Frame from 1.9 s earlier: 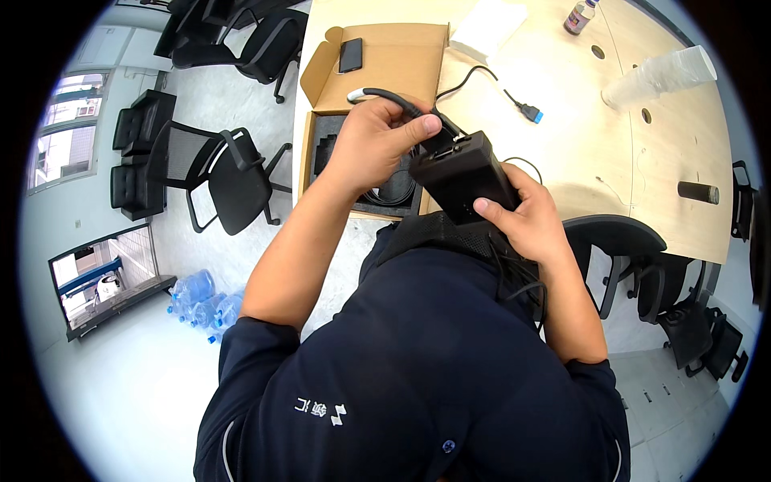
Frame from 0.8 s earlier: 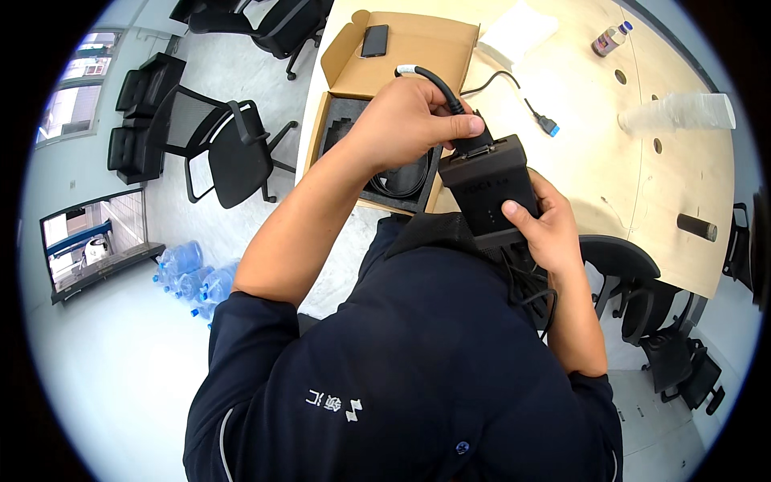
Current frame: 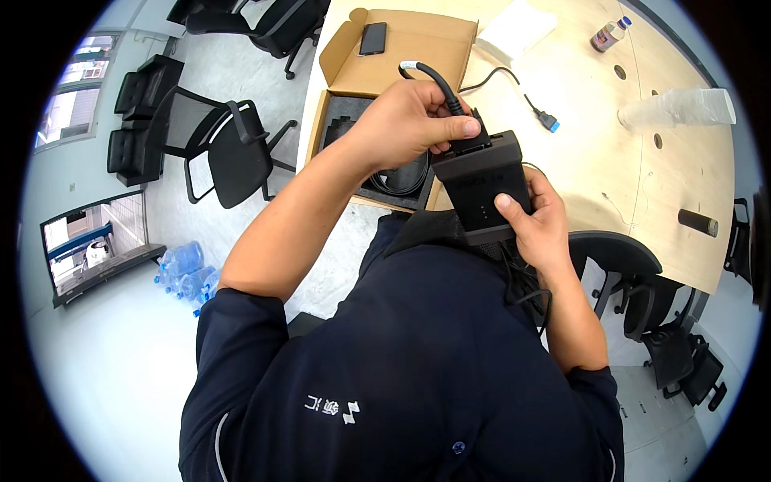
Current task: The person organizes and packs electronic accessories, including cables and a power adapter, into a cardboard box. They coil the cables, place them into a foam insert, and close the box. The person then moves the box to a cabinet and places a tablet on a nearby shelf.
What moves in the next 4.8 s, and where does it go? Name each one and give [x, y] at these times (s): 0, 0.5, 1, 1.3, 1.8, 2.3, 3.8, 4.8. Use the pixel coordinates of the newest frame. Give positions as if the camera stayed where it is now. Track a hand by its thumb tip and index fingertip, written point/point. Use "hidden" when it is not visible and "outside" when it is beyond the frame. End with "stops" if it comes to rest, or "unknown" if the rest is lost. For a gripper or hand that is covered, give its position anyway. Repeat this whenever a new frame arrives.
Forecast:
black diagnostic adapter with thin lead: [483, 188] [484, 189] [491, 166] [495, 193] [485, 198] [484, 202] [494, 196] [512, 184]
black cable with blue connector: [438, 80] [443, 78] [467, 40] [474, 65] [461, 70] [457, 82] [463, 81] [474, 76]
left hand: [480, 128]/[469, 126] [483, 131]/[466, 130] [492, 157]/[484, 113] [489, 191]/[486, 143] [487, 197]/[470, 148] [483, 205]/[465, 155] [490, 188]/[477, 152] [475, 107]/[470, 114]
right hand: [495, 194]/[501, 169] [493, 194]/[498, 168] [503, 178]/[517, 144] [536, 126]/[522, 108] [500, 120]/[494, 124] [494, 135]/[492, 130] [503, 133]/[498, 111] [526, 166]/[522, 137]

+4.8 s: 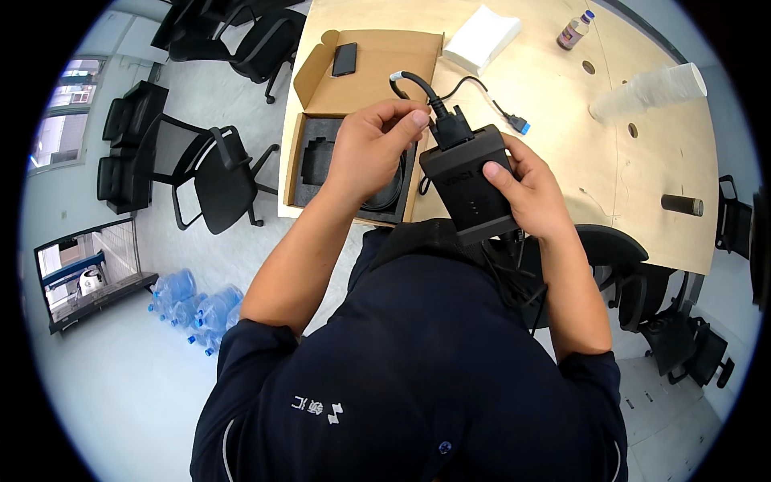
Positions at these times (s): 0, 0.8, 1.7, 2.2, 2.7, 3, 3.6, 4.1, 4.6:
black diagnostic adapter with thin lead: [472, 184] [462, 184] [464, 180] [467, 178] [464, 199] [462, 204] [458, 208] [458, 209] [463, 174]
black cable with blue connector: [424, 87] [409, 90] [413, 88] [414, 125] [436, 131] [439, 134] [438, 134] [437, 135] [409, 114]
left hand: [427, 116]/[424, 123] [419, 118]/[416, 122] [418, 117]/[419, 119] [407, 126]/[411, 110] [405, 169]/[392, 161] [407, 182]/[395, 171] [400, 189]/[391, 180] [409, 175]/[399, 167] [414, 132]/[412, 139]
right hand: [482, 165]/[479, 139] [473, 166]/[468, 137] [475, 163]/[470, 135] [473, 174]/[474, 141] [466, 200]/[462, 163] [461, 205]/[457, 172] [456, 208]/[451, 175] [461, 199]/[456, 171] [471, 167]/[471, 141]

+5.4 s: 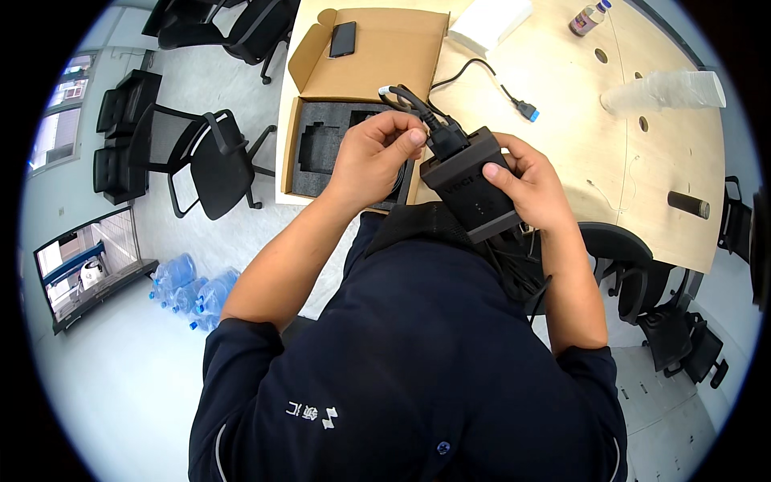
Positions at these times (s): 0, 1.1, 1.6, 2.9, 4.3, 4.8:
black diagnostic adapter with thin lead: [472, 184] [536, 145] [538, 160] stops
black cable with blue connector: [416, 104] [452, 112] [454, 119] stops
black smartphone: [343, 40] [343, 40] [343, 40] [326, 25] [413, 272] hidden
left hand: [419, 129]/[422, 131] [337, 226]/[328, 217] [314, 281]/[305, 277] [355, 55]/[340, 36] [338, 69]/[340, 66] [357, 133]/[362, 129]
right hand: [482, 167]/[476, 139] [550, 131]/[544, 138] [552, 148]/[562, 155] [407, 245]/[418, 241] [416, 304]/[439, 285] [401, 345]/[410, 332]

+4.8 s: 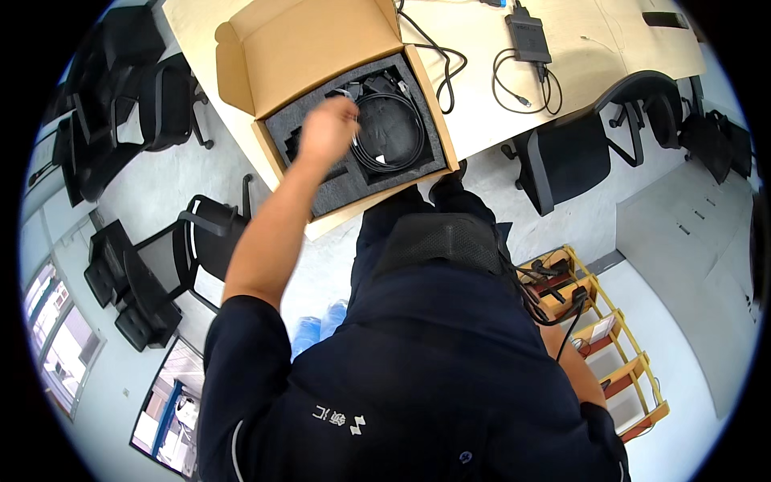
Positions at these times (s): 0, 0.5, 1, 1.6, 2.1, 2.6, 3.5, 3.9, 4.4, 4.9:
cardboard box with foam insert and cables: [337, 90] [337, 90] [337, 90] [318, 125] [303, 121] [331, 178] [355, 186] [358, 171] [356, 173] [352, 167]
left hand: [346, 119]/[348, 111] [306, 158]/[286, 150] [288, 169]/[277, 171] [225, 127]/[239, 122] [260, 183]/[248, 176] [278, 218]/[280, 205] [314, 256]/[334, 258] [329, 236]/[334, 231] [331, 242]/[325, 229] [335, 246]/[321, 226]
right hand: [518, 287]/[517, 269] [539, 291]/[534, 272] [514, 224]/[514, 206] [441, 161]/[448, 129] [366, 45]/[382, 31] [418, 136]/[415, 121] [433, 161]/[436, 152] [444, 158]/[455, 143] [435, 171]/[457, 161] [430, 189]/[447, 150]

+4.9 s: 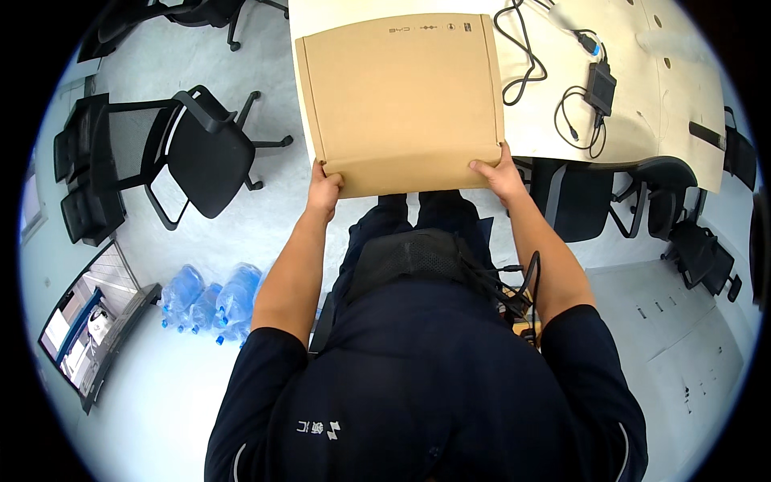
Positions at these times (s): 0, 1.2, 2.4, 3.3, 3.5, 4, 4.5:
cardboard box with foam insert and cables: [404, 106] [434, 18] [438, 27] [442, 263] [468, 333] [452, 399] [464, 381]
left hand: [337, 181]/[330, 154] [363, 93]/[304, 38] [342, 96]/[346, 39] [416, 328]/[494, 359] [467, 391]/[502, 417] [472, 422]/[479, 436] [525, 362]/[541, 362]
right hand: [471, 163]/[496, 139] outside [538, 55]/outside [417, 310]/[483, 305] [430, 350]/[480, 362] [426, 402]/[456, 416] [442, 385]/[458, 397]

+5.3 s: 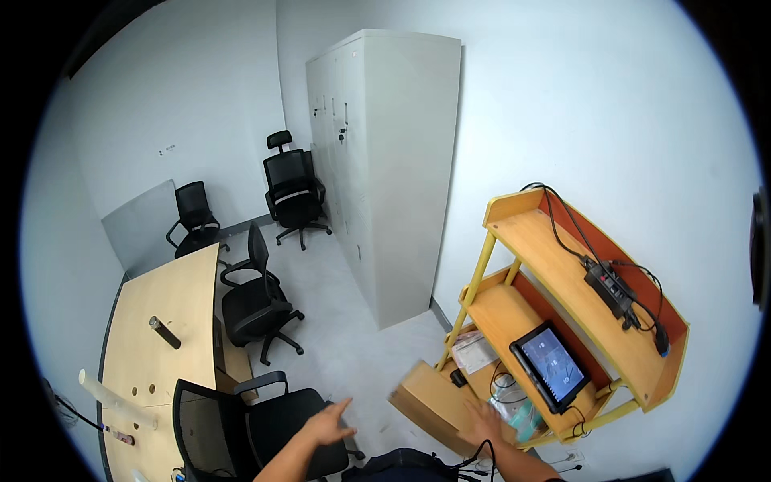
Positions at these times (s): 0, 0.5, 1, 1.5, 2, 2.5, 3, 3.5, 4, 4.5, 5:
cardboard box with foam insert and cables: [443, 410] [326, 68] [371, 5] [382, 24] [377, 22] [400, 18] [410, 21] hidden hidden hidden hidden
left hand: [355, 429]/[348, 397] [316, 382]/[304, 364] [286, 313]/[277, 306] [312, 302]/[303, 300] [304, 277]/[298, 276] [302, 272]/[299, 274] [296, 280]/[294, 285] [295, 357]/[295, 363] [437, 445]/[441, 455] outside outside
right hand: [460, 436]/[468, 404] [370, 98]/[344, 60] [400, 2]/outside [375, 15]/outside [398, 23]/outside [424, 27]/[436, 15] [425, 44]/[434, 35] [359, 254]/[358, 252] [353, 305]/[354, 305] [308, 426]/[300, 421] outside

